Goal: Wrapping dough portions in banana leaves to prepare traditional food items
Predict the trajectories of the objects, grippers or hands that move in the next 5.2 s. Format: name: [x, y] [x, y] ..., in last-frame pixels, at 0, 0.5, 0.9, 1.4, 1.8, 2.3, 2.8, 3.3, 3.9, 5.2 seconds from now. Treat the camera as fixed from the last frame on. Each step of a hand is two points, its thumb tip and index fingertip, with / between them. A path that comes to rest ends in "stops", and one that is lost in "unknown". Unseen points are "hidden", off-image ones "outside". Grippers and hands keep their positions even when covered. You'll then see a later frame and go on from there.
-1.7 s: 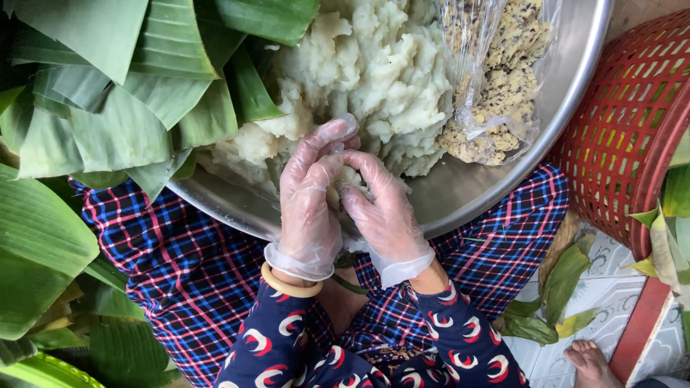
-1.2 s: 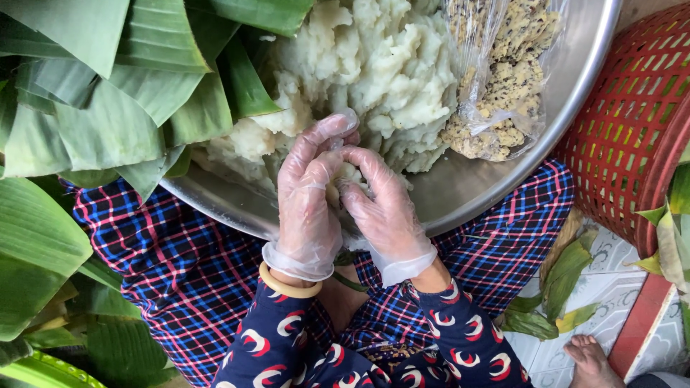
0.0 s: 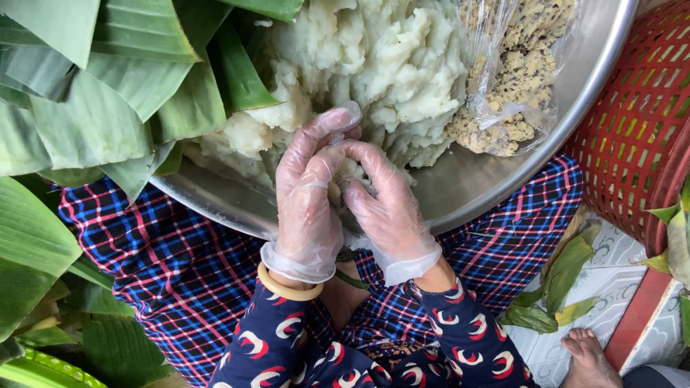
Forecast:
left hand: [341, 154]/[344, 111] [339, 154]/[343, 112] [342, 155]/[346, 113] [339, 152]/[343, 111] [337, 152]/[342, 112] [338, 151]/[344, 111] [339, 152]/[345, 112] [344, 151]/[351, 110] [332, 141]/[347, 109] [341, 142]/[356, 116]
right hand: [354, 179]/[333, 149] [353, 176]/[332, 148] [351, 176]/[332, 149] [354, 181]/[330, 147] [356, 182]/[332, 149] [354, 178]/[332, 148] [355, 178]/[332, 149] [360, 173]/[341, 149] [351, 167]/[332, 135] [348, 171]/[333, 145]

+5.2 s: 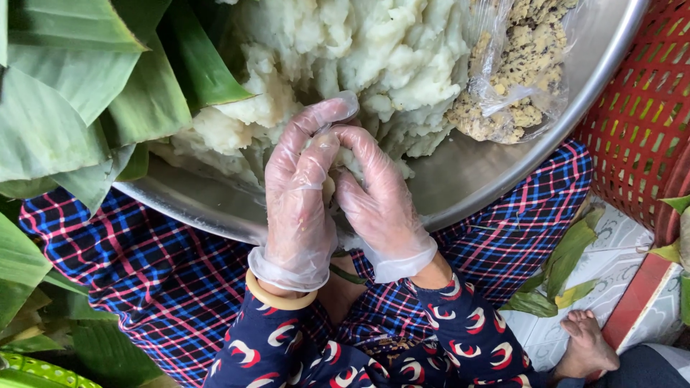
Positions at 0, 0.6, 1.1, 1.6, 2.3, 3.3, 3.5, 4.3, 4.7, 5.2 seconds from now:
filled dough portion: [339, 169] [339, 168] [340, 166] [336, 183] [327, 159] [307, 179] [317, 179] [340, 173] [320, 156] [323, 179]
left hand: [327, 141]/[344, 109] [329, 141]/[345, 110] [325, 131]/[339, 100] [324, 168]/[331, 102] [342, 175]/[332, 101] [255, 140]/[292, 104] [268, 140]/[300, 107] [300, 133]/[332, 102] [330, 146]/[331, 107] [293, 157]/[320, 93]
right hand: [338, 169]/[320, 141] [341, 171]/[321, 141] [326, 176]/[314, 128] [371, 206]/[377, 114] [358, 169]/[344, 124] [385, 171]/[373, 160] [547, 41]/[534, 39] [469, 147]/[450, 136] [341, 174]/[334, 173] [308, 199]/[334, 125]

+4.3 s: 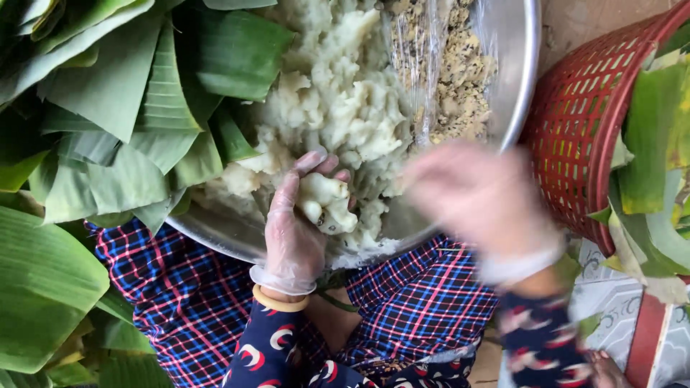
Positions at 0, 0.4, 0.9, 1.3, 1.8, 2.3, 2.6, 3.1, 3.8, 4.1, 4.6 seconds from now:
filled dough portion: [326, 203] [311, 192] [310, 203] [307, 211] [311, 205] [320, 194] [314, 197] [309, 194] stops
left hand: [295, 174]/[318, 153] [317, 184]/[318, 157] [289, 188]/[308, 147] [300, 189]/[299, 148] [313, 197]/[303, 160] [332, 190]/[313, 152] [326, 195]/[307, 154] [323, 195]/[307, 155] [314, 186]/[306, 156] stops
right hand: [412, 176]/[397, 168] [328, 205]/[321, 204] [300, 219]/[314, 164] [317, 212]/[310, 159] [330, 219]/[332, 201] [339, 214]/[347, 191] [338, 212]/[342, 201] [339, 209]/[340, 199] [336, 200]/[334, 191] stops

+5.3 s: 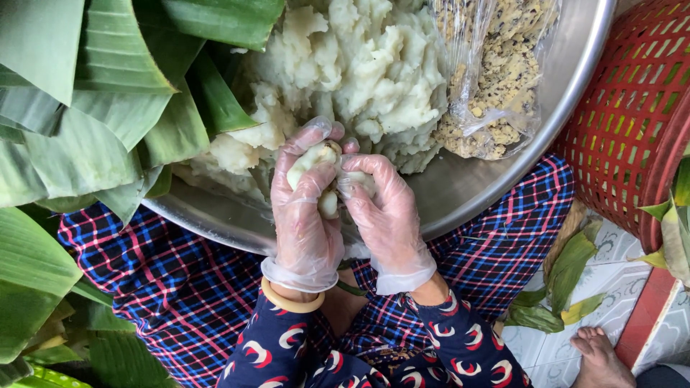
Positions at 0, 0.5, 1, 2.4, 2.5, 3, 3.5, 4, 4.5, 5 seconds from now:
left hand: [333, 165]/[324, 131] [333, 166]/[325, 131] [328, 159]/[325, 131] [320, 158]/[323, 132] [321, 158]/[323, 133] [323, 158]/[324, 131] [323, 157]/[326, 130] [324, 158]/[326, 132] [326, 159]/[323, 128] [307, 156]/[322, 123]
right hand: [352, 191]/[348, 168] [350, 192]/[344, 168] [353, 193]/[343, 167] [351, 189]/[339, 167] [351, 189]/[339, 167] [352, 189]/[339, 168] [352, 188]/[340, 165] [350, 188]/[339, 169] [336, 180]/[334, 173] [345, 177]/[341, 146]

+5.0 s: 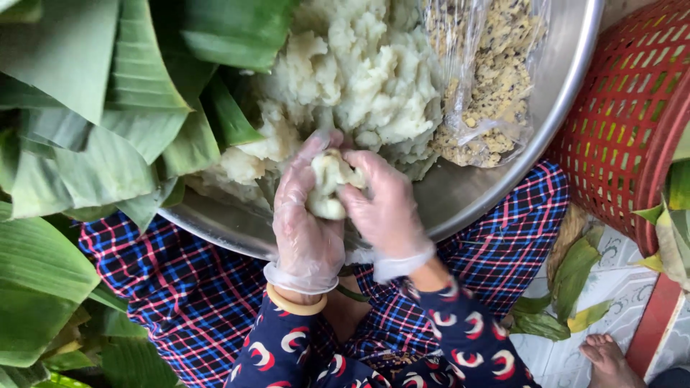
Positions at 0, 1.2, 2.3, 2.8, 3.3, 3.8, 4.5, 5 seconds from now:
filled dough portion: [329, 184] [326, 196] [349, 210] [386, 201] [387, 210] [408, 193] [536, 317] [506, 142]
large dark green banana leaf: [237, 30] [237, 30] [237, 30] [237, 30] [284, 156] [318, 157] [401, 290] [349, 99]
left hand: [310, 168]/[323, 137] [286, 156]/[329, 148] [276, 217]/[334, 155] [320, 210]/[317, 169] [360, 208]/[367, 194] [256, 185]/[245, 112] [464, 349]/[513, 302] [270, 189]/[265, 155]
right hand: [345, 187]/[342, 158] [331, 231]/[320, 200] [353, 209]/[342, 190] [371, 210]/[376, 184] [383, 177]/[382, 164] [430, 160]/[415, 145] [500, 306]/[491, 261] [509, 116]/[533, 53]

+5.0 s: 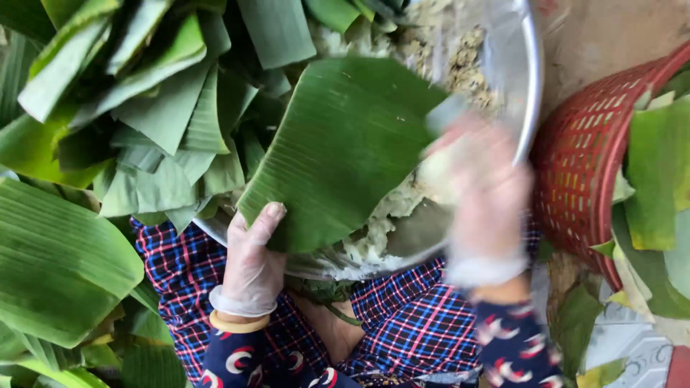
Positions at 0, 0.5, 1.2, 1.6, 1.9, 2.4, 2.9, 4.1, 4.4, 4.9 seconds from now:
filled dough portion: [440, 172] [289, 212] [305, 207] [298, 225] [296, 219] [304, 245] hidden [302, 246] hidden hidden
large dark green banana leaf: [340, 145] [351, 148] [374, 158] [365, 162] [363, 159] [347, 164] [370, 136] [359, 151] stops
small banana leaf wrapper piece: hidden hidden hidden hidden hidden hidden [281, 340] [316, 224] [318, 208] [321, 217]
left hand: [280, 207]/[280, 185] [236, 223]/[271, 181] [337, 241]/[300, 207] [322, 249]/[288, 211] [303, 214]/[288, 193] [293, 244]/[273, 210] [284, 333]/[309, 317] [314, 254]/[274, 214] [280, 209]/[300, 187] [291, 193]/[310, 187]
right hand: [440, 155]/[449, 116] [283, 212]/[276, 166] [319, 245]/[300, 205] [313, 261]/[296, 239] [308, 248]/[299, 235] [374, 236]/[369, 204] [309, 189]/[329, 166] [311, 278]/[296, 240] [319, 248]/[304, 206] [317, 255]/[336, 221]

